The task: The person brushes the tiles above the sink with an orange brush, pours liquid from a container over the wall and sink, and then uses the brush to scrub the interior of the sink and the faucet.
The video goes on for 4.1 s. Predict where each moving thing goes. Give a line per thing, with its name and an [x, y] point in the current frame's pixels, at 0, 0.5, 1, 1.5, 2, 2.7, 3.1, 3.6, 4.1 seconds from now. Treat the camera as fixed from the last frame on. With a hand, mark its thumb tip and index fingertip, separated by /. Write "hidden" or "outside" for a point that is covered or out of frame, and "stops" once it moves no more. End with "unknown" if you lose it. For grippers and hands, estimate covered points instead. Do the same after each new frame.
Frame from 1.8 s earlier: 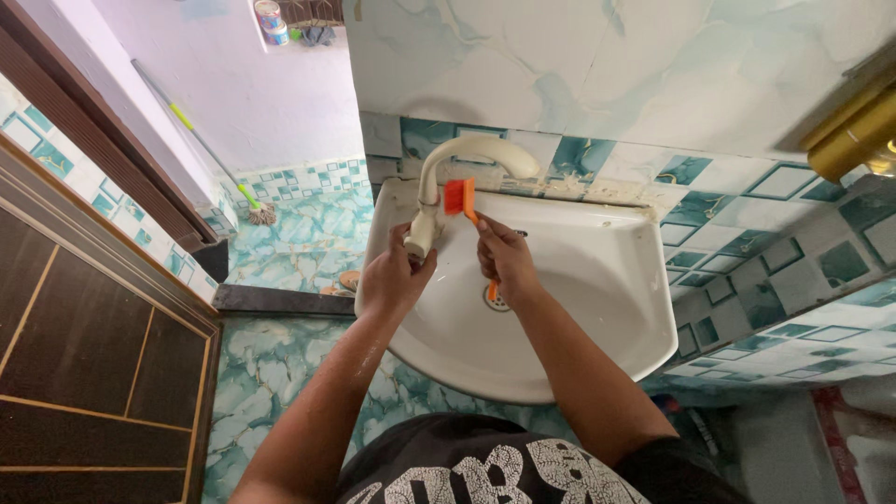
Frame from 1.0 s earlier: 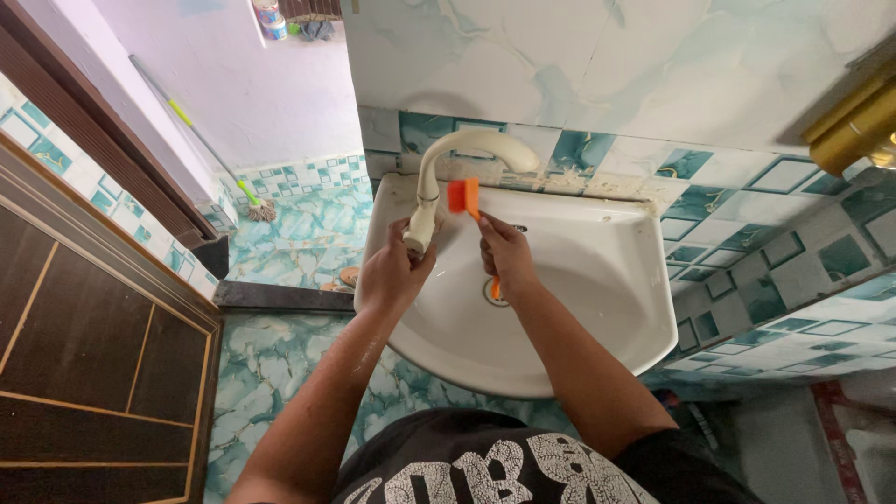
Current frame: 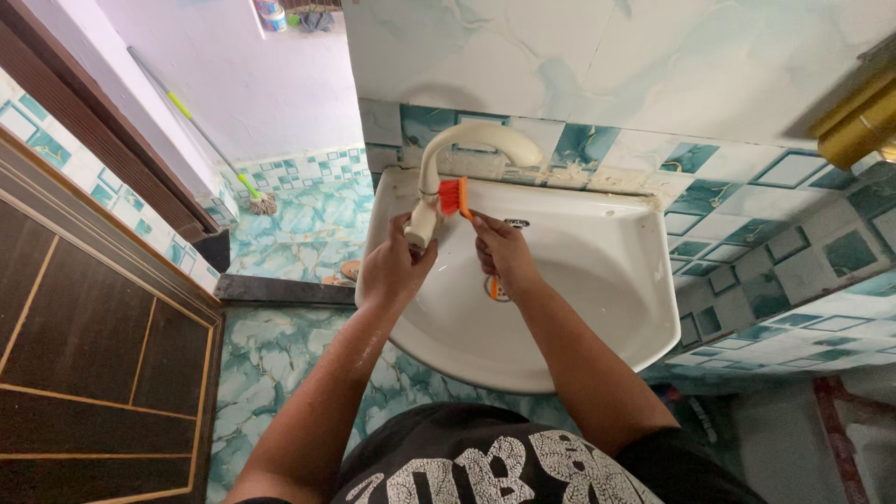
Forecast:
orange scrub brush: [463, 210] [468, 214] [474, 208] [472, 213] [491, 208] [719, 296] [717, 309] [692, 288] [696, 304]
left hand: [433, 245]/[406, 217] [433, 243]/[407, 215] [434, 243]/[409, 216] [435, 246]/[410, 219] [441, 253]/[409, 228] [541, 293]/[549, 265] [654, 303]/[672, 271] [644, 297]/[668, 261] [645, 308]/[667, 269]
right hand: [475, 221]/[468, 213] [478, 223]/[474, 216] [480, 220]/[474, 213] [480, 224]/[475, 217] [504, 228]/[505, 218] [719, 314]/[740, 288] [721, 328]/[735, 294] [692, 313]/[701, 287] [698, 326]/[701, 305]

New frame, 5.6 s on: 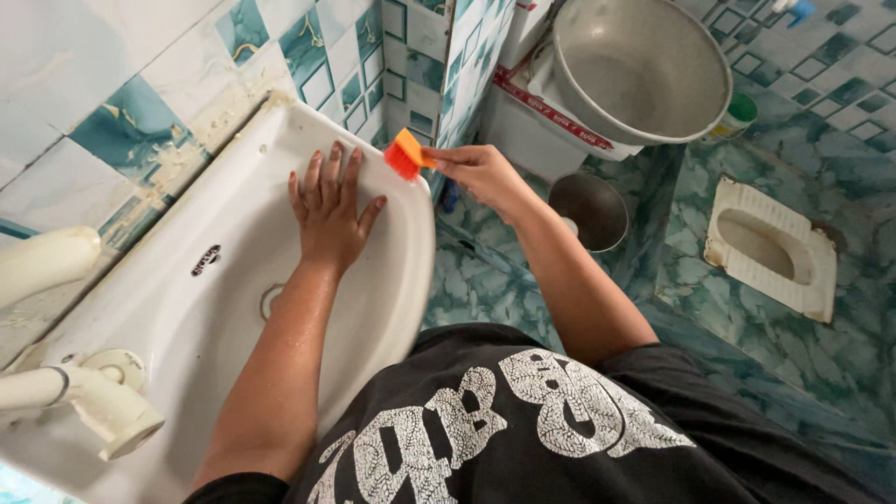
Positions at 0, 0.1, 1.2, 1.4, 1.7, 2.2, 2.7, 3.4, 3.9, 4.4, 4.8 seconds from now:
orange scrub brush: [419, 155] [436, 146] [407, 149] [410, 147] [420, 148] [407, 171] [421, 178] [434, 220] [434, 189] [456, 166] [444, 172]
left hand: [383, 202]/[355, 154] [383, 201]/[356, 155] [384, 202]/[359, 156] [382, 202]/[356, 156] [381, 203]/[354, 158] [385, 210]/[352, 161] [402, 246]/[350, 158] [396, 226]/[349, 160] stops
right hand: [441, 165]/[429, 156] [449, 157]/[443, 140] [423, 158]/[421, 148] [427, 155]/[423, 143] [434, 156]/[429, 143] [427, 183]/[409, 162] [442, 190]/[426, 167] [455, 228]/[460, 230] [465, 205]/[449, 185] [479, 186]/[466, 160] [464, 190]/[457, 168]

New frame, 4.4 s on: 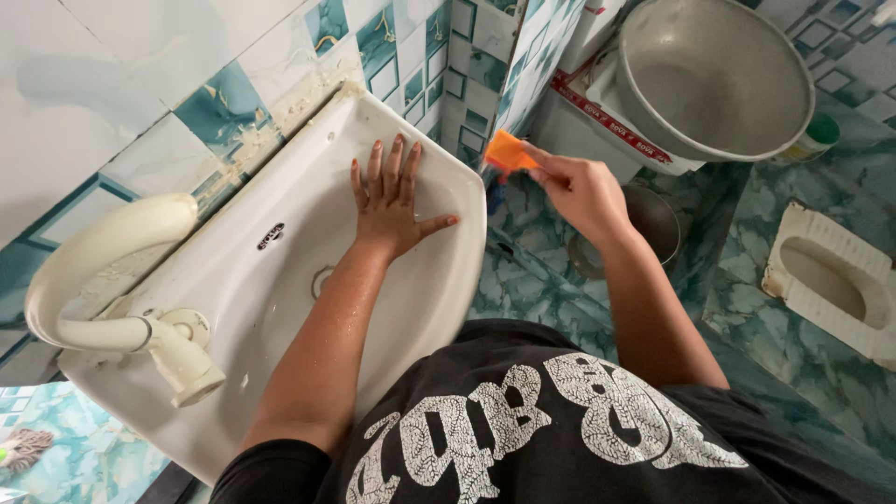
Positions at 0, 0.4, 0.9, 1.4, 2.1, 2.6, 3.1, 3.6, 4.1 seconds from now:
orange scrub brush: [521, 158] [508, 164] [496, 198] [508, 160] [471, 152] [441, 117] [342, 133] [337, 147] [362, 155]
left hand: [457, 224]/[413, 146] [457, 222]/[412, 145] [457, 223]/[413, 146] [455, 224]/[410, 148] [455, 219]/[414, 148] [439, 189]/[402, 151] [353, 136]/[367, 135] [335, 155]/[324, 160] [351, 164]/[344, 167]
right hand: [542, 180]/[531, 153] [527, 184]/[521, 161] [515, 212]/[496, 181] [521, 178]/[517, 164] [493, 164]/[473, 141] [462, 143]/[437, 131] [423, 154]/[430, 133] [410, 171]/[410, 132] [413, 170]/[414, 131]

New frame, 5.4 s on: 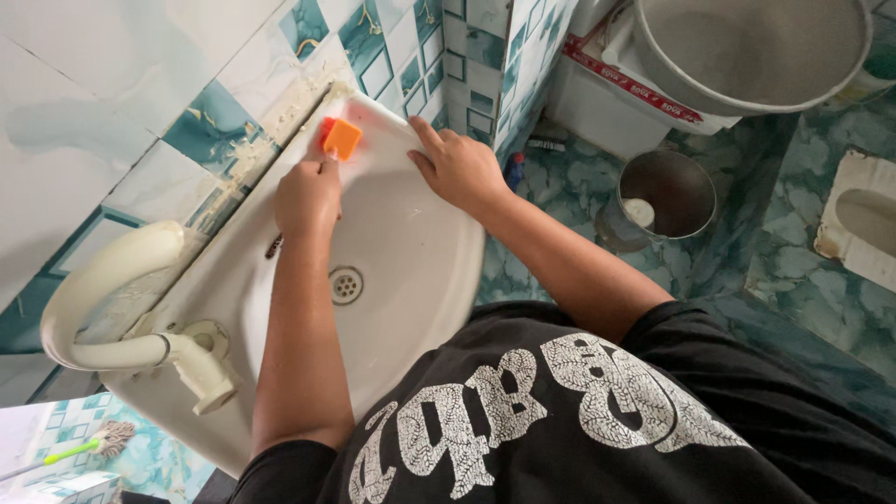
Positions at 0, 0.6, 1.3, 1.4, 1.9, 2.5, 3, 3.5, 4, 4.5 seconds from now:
orange scrub brush: [337, 148] [339, 146] [339, 136] [348, 137] [369, 154] [320, 163] [359, 152] [375, 161] [376, 182] [380, 165]
left hand: [333, 153]/[333, 180] [337, 153]/[342, 187] [339, 159]/[337, 132] [340, 172]/[344, 129] [345, 183]/[357, 154] [301, 175]/[310, 163] [336, 167]/[345, 154] [349, 177]/[357, 158] [351, 197]/[364, 178] [352, 179]/[357, 161]

